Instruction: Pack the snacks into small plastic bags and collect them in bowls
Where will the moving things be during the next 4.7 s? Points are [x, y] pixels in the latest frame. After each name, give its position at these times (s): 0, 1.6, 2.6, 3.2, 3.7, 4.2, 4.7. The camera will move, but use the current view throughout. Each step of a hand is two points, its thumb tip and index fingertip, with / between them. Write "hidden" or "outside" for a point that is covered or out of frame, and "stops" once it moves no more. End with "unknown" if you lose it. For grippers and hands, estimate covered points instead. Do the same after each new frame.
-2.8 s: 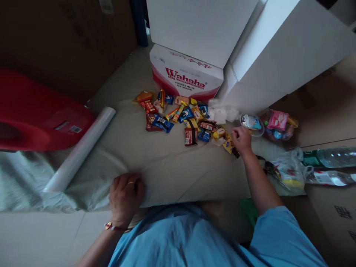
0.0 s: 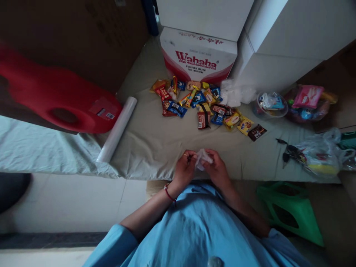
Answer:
small clear plastic bag: [202, 159] [195, 147] [207, 150] [197, 142] [197, 148] [199, 155] [198, 155]
left hand: [196, 154]/[195, 156] [163, 140]/[162, 140] [197, 160]/[200, 156] [187, 141]/[186, 142] [187, 142]/[185, 144] [197, 154]/[199, 156] [177, 148]/[172, 151]
right hand: [202, 161]/[206, 151] [231, 157]/[229, 155] [198, 180]/[192, 175] [198, 180]/[194, 172] [213, 159]/[209, 158] [208, 163]/[207, 166] [221, 160]/[220, 162]

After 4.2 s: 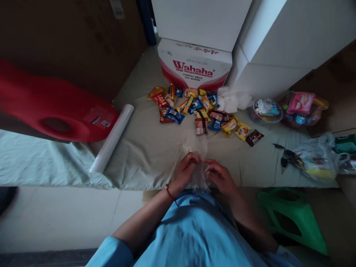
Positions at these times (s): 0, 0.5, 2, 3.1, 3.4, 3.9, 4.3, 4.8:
small clear plastic bag: [197, 163] [196, 162] [199, 163] [190, 172] stops
red snack packet with black stripe: [201, 126] [201, 126] [201, 126] [203, 123] [206, 134] [188, 160] stops
left hand: [195, 162]/[197, 164] [174, 156]/[169, 159] [182, 172]/[183, 158] [173, 172]/[177, 158] [174, 174]/[177, 157] [175, 176]/[177, 156] [164, 170]/[168, 156] [162, 168]/[165, 156]
right hand: [206, 171]/[205, 174] [220, 167]/[218, 169] [223, 150]/[223, 149] [203, 117]/[206, 113] [205, 129]/[199, 124] [188, 168]/[183, 154] [238, 146]/[237, 140] [221, 118]/[221, 115]

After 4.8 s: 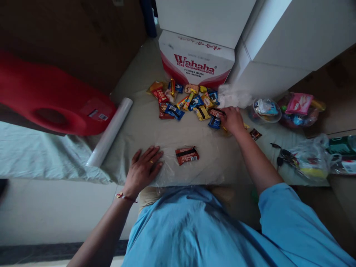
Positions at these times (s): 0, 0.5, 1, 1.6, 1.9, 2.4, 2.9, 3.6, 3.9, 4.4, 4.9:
small clear plastic bag: [189, 168] [189, 168] [189, 168] [189, 168] [184, 169] [185, 156] [176, 155] [167, 150] [172, 154] [174, 160] [176, 162]
dark red snack packet with black stripe: [217, 113] [213, 124] [182, 155] [186, 155] [186, 155] [186, 155] [186, 155] [185, 155] [183, 157] [180, 159] [180, 161]
left hand: [161, 164]/[164, 152] [160, 164]/[163, 152] [159, 163]/[163, 153] [151, 173]/[159, 161] [157, 188]/[167, 182] [158, 156]/[155, 163] [148, 162]/[154, 155] [184, 164]/[192, 159] [169, 162]/[176, 154] [161, 168]/[170, 166] [167, 169]/[162, 165]
right hand: [221, 116]/[221, 113] [208, 128]/[208, 119] [186, 163]/[179, 148] [198, 172]/[194, 154] [212, 184]/[207, 179] [210, 149]/[212, 154] [195, 133]/[193, 124] [187, 153]/[183, 155] [188, 162]/[178, 163] [188, 161]/[179, 157] [189, 169]/[178, 164]

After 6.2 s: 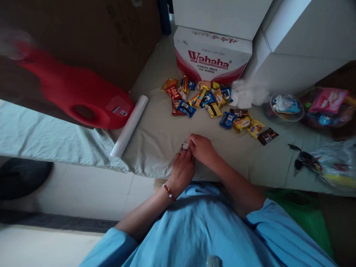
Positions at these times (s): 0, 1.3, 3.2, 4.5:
small clear plastic bag: [186, 145] [302, 111] [286, 107] [286, 107]
dark red snack packet with black stripe: hidden [301, 111] [287, 107] [287, 107]
left hand: [191, 161]/[195, 155] [170, 163]/[170, 160] stops
right hand: [193, 143]/[191, 145] [317, 109]/[310, 105] unknown

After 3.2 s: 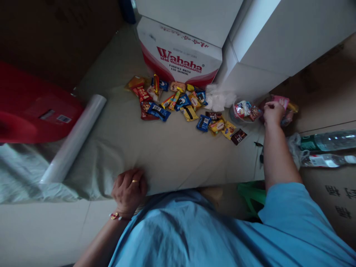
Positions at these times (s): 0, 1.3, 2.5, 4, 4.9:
small clear plastic bag: hidden [214, 115] [183, 169] [184, 169] [187, 176]
left hand: [142, 176]/[144, 172] [140, 176]/[143, 174] [177, 171]/[178, 173] [173, 167]/[170, 172] [168, 165]/[166, 170]

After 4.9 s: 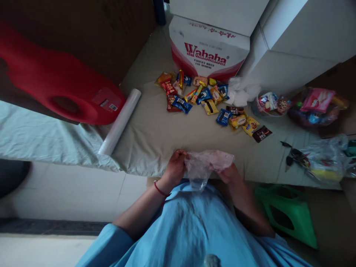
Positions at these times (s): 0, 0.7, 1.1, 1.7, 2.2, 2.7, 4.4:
small clear plastic bag: [205, 165] [205, 169] [210, 160] [211, 154] [205, 149] [205, 149] [200, 153]
left hand: [188, 152]/[186, 156] [205, 155]/[203, 153] [201, 154]/[199, 151] [199, 155]/[195, 146] [195, 150]/[193, 151] [198, 155]/[195, 150] [176, 150]/[178, 153]
right hand: [216, 156]/[211, 158] [216, 173]/[221, 177] [219, 175]/[217, 177] [229, 151]/[228, 149] [202, 163]/[196, 162] [201, 162]/[198, 160] [226, 141]/[225, 143]

